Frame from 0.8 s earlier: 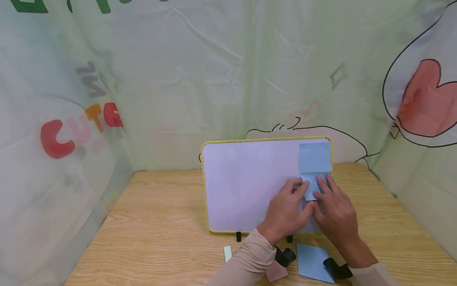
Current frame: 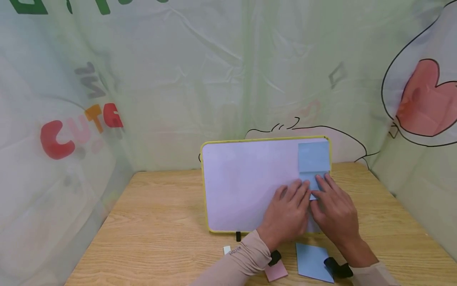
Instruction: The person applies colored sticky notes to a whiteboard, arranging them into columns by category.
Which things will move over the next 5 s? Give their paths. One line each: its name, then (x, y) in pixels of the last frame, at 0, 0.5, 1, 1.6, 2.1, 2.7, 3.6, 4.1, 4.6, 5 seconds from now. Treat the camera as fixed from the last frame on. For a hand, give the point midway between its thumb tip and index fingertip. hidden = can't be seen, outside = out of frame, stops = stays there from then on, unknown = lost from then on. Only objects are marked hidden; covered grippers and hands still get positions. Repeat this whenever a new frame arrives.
left hand: (318, 199) (316, 205) (314, 208) (314, 210) stops
right hand: (324, 194) (328, 191) (317, 184) (330, 183) (315, 186) (329, 183) (319, 183) stops

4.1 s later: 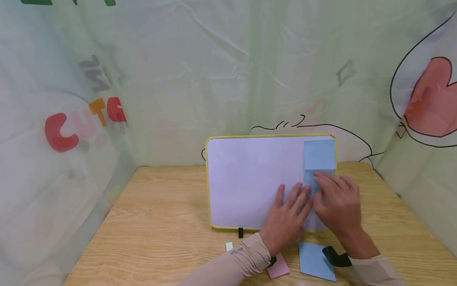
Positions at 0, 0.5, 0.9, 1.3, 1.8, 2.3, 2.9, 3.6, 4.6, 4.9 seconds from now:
right hand: (327, 182) (322, 182) (324, 182) (326, 182) (332, 180) (340, 179) (343, 180) (334, 183) (321, 224) (319, 247)

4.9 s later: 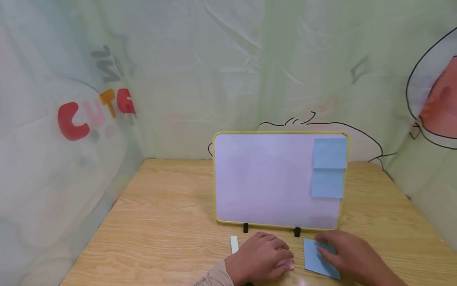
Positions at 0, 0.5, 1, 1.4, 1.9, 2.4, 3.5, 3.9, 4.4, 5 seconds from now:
light blue square sticky note: (319, 258) (317, 254) (317, 253) (316, 250) (317, 250) (314, 247) (319, 240) (320, 238) (325, 238) (330, 237)
left hand: (302, 261) (304, 260) (315, 258) (318, 252) (317, 260) (316, 262) (317, 264) (318, 263) (319, 266) (318, 268)
right hand: (325, 246) (323, 260) (323, 261) (329, 257) (329, 253) (323, 252) (331, 238) (334, 236) (338, 234) (345, 231)

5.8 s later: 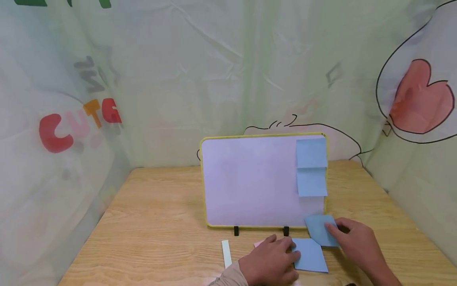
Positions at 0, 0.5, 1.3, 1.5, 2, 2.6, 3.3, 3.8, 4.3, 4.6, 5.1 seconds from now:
light blue square sticky note: (322, 230) (326, 223) (325, 216) (323, 213) (323, 212) (316, 210) (316, 209) (314, 209) (312, 209) stops
left hand: (309, 265) (308, 265) (309, 265) (310, 263) (312, 253) (317, 221) (321, 216) (319, 215) (317, 213) stops
right hand: (337, 224) (343, 221) (339, 216) (337, 216) (337, 213) (332, 217) (329, 219) (324, 220) (323, 219) stops

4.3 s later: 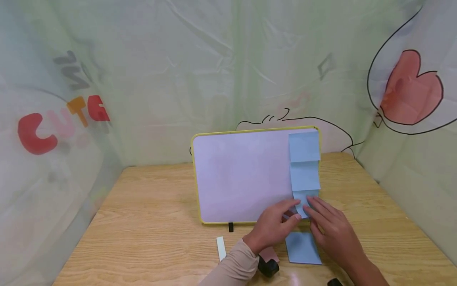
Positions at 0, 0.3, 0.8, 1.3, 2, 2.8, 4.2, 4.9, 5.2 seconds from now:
light blue square sticky note: (306, 203) (304, 203) (303, 204) (303, 204) (299, 204) (301, 203) (301, 203) (296, 202) (297, 202)
left hand: (311, 207) (312, 208) (311, 205) (310, 209) (306, 219) stops
right hand: (316, 213) (316, 212) (314, 214) (314, 214) (307, 209) (316, 205) (315, 206) (302, 207) (305, 206)

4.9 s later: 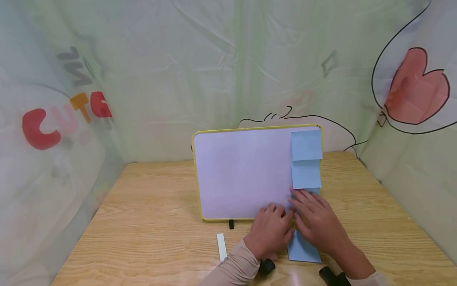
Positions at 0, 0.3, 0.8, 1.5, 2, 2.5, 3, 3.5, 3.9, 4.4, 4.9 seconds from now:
right hand: (303, 206) (307, 205) (321, 202) (311, 205) (325, 202) (309, 207) (320, 204) (314, 204) (309, 206) (323, 202) (319, 207)

